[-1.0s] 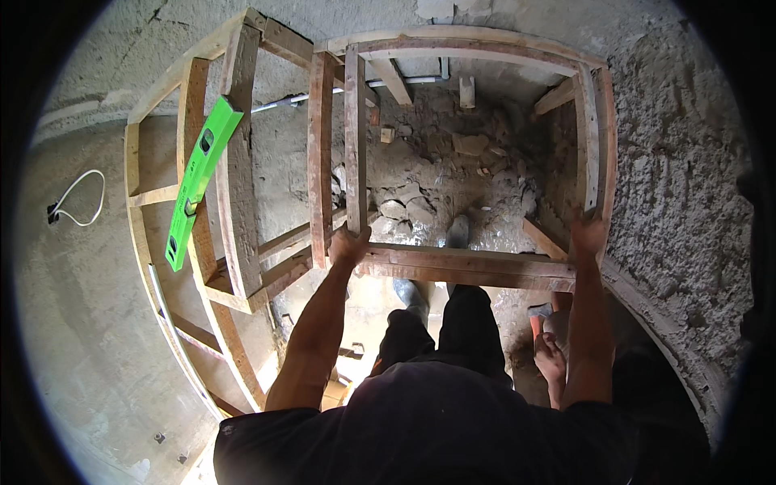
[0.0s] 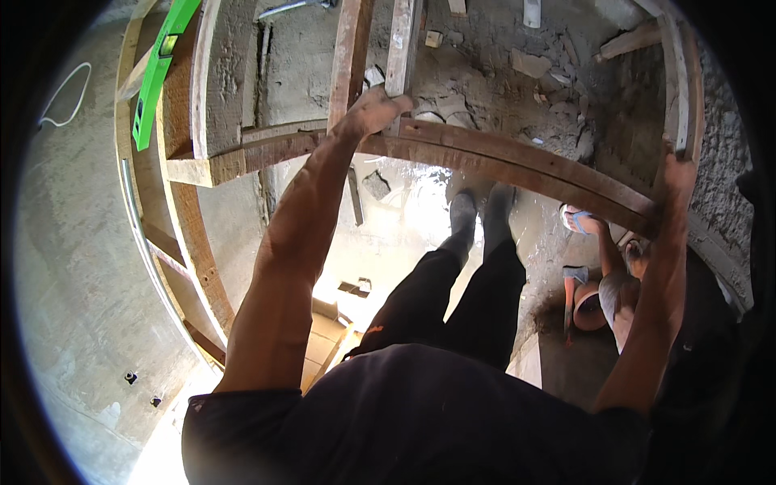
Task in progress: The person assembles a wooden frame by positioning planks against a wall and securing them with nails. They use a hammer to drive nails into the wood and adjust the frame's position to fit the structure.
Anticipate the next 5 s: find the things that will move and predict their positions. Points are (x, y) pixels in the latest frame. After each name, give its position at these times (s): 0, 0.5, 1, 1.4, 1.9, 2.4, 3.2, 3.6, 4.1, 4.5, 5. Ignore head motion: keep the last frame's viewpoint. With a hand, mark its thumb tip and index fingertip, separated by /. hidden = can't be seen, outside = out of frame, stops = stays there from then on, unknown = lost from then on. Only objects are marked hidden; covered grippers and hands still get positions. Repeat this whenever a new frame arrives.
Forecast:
square wooden frame: (540, 67) (538, 55) (542, 51) (549, 55) (553, 77) (559, 56) (555, 44) (557, 46) (547, 47) (543, 43) (550, 48)
left hand: (412, 105)/(399, 105) (407, 118)/(394, 114) (414, 113)/(401, 112) (408, 113)/(401, 121) (393, 104)/(391, 113) (395, 107)/(389, 106) (417, 18)/outside (420, 16)/outside (419, 14)/outside (431, 8)/outside outside
right hand: (669, 150)/(679, 158) (661, 144)/(674, 162) (668, 142)/(681, 150) (663, 141)/(675, 154) (656, 169)/(678, 165) (652, 174)/(671, 172) (661, 184)/(676, 177) (657, 177)/(672, 178) (653, 172)/(668, 175) (656, 174)/(670, 173) (646, 193)/(657, 187)

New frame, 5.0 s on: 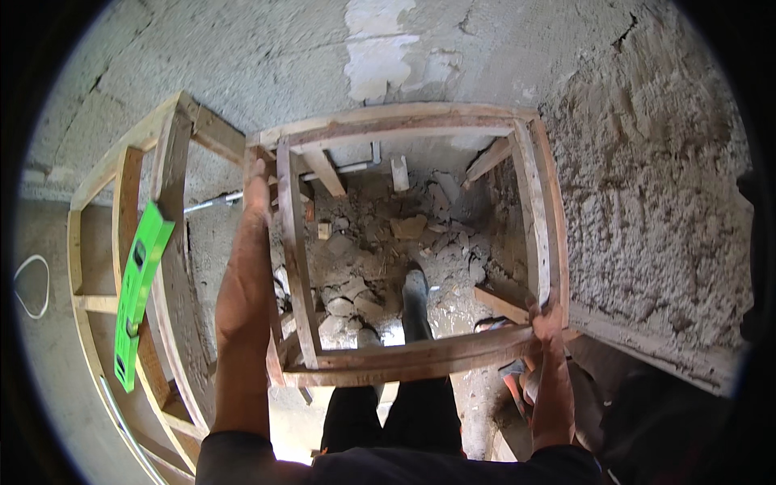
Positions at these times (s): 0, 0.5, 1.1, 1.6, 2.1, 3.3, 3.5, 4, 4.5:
square wooden frame: (415, 240) (414, 230) (409, 228) (409, 225) (413, 228) (417, 238) (407, 220) (421, 239) (416, 238)
left hand: (258, 161)/(271, 167) (259, 143)/(281, 151) (262, 136)/(289, 147) (278, 134)/(304, 151) (283, 136)/(301, 153) (211, 124)/(234, 122) (248, 122)/(268, 125) (221, 131)/(243, 121) (247, 248)/(257, 251)
right hand: (532, 303)/(541, 291) (528, 306)/(539, 294) (532, 308)/(543, 296) (535, 305)/(547, 294) (534, 308)/(545, 294) (536, 307)/(553, 292) (535, 311)/(552, 296) (536, 312)/(554, 300) (537, 304)/(549, 291)

